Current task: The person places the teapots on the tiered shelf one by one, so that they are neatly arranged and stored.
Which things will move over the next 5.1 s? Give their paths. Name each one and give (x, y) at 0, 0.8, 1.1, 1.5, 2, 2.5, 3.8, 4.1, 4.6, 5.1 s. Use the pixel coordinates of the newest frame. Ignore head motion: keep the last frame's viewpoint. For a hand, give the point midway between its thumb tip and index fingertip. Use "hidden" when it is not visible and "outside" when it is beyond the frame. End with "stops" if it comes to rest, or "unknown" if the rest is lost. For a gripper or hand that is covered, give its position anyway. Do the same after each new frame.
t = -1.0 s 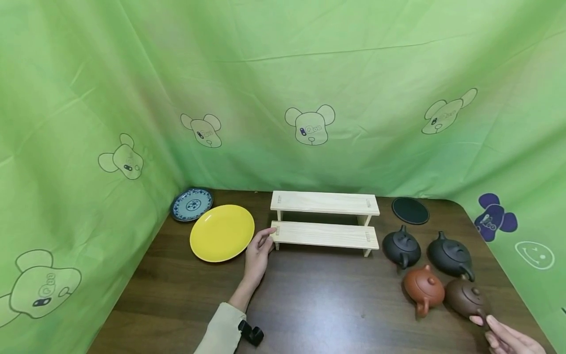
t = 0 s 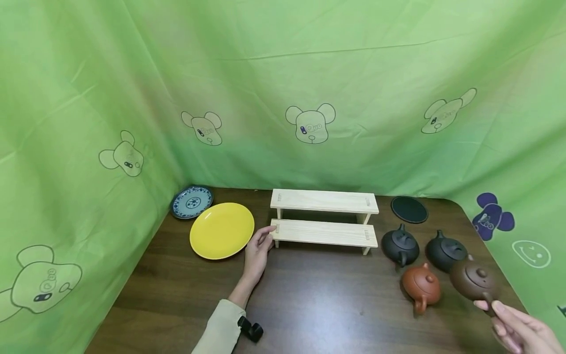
dark brown clay teapot: (475, 279) (425, 261) (406, 252) (384, 245) (359, 233) (337, 228) (301, 202) (297, 199) (294, 197) (294, 193)
right hand: (495, 309) (442, 288) (421, 278) (396, 267) (368, 254) (344, 246) (302, 215) (296, 211) (294, 208) (293, 203)

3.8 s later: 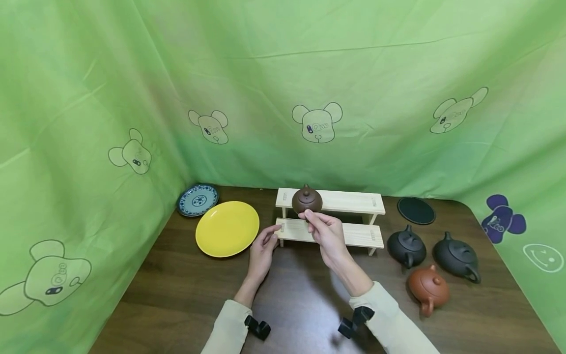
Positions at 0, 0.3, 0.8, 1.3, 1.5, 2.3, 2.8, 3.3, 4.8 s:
dark brown clay teapot: (307, 202) (303, 198) (300, 196) stops
right hand: (307, 214) (302, 210) (300, 207) (299, 203) (299, 202) (297, 201) (298, 201) (298, 202) (326, 218)

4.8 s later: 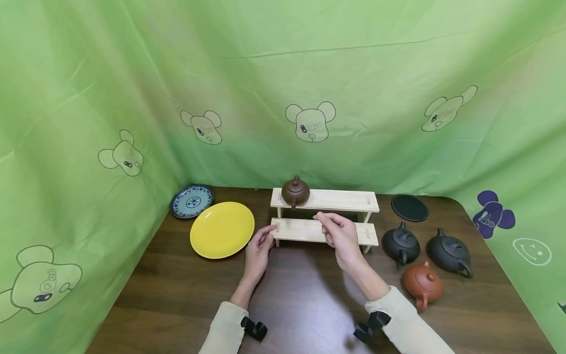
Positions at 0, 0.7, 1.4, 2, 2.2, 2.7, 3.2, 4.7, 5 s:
right hand: (321, 217) (343, 236) (376, 235) (406, 247) (413, 253) (428, 274) (448, 279) (485, 273) (483, 274)

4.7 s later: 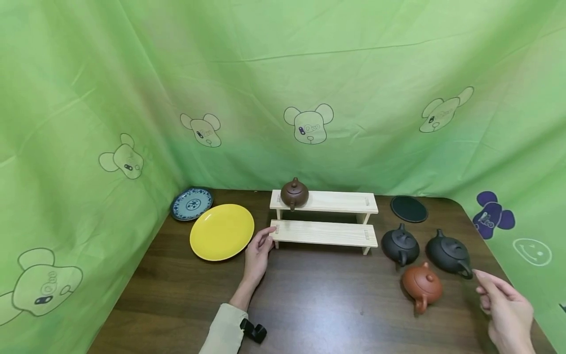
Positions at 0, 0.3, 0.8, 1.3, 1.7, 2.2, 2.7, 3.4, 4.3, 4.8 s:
wide black clay teapot: (447, 254) (447, 254) (447, 254) (447, 255) (447, 255) (447, 254) (447, 254) (448, 256) (459, 251) (459, 247)
right hand: (484, 274) (482, 275) (479, 275) (472, 277) (466, 276) (463, 273) (461, 275) (463, 274) (470, 269) (473, 265)

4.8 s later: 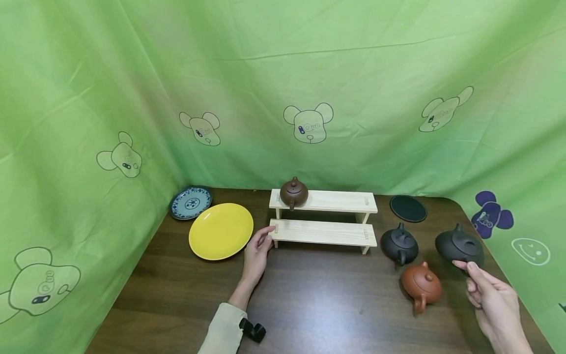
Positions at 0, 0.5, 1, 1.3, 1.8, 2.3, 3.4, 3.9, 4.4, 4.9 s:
wide black clay teapot: (459, 247) (449, 240) (437, 233) (426, 229) (409, 225) (389, 219) (371, 205) (359, 200) (353, 199) (349, 196)
right hand: (472, 265) (461, 257) (449, 251) (438, 248) (418, 240) (398, 234) (378, 218) (365, 212) (357, 210) (353, 207)

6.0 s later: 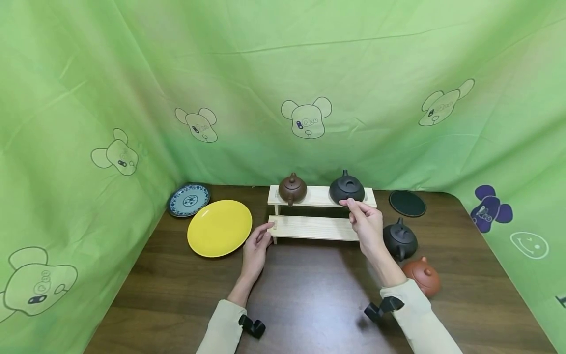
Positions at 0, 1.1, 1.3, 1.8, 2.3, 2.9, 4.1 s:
right hand: (351, 201) (355, 203) (360, 204) (367, 208) (373, 223) (383, 239) (403, 267)

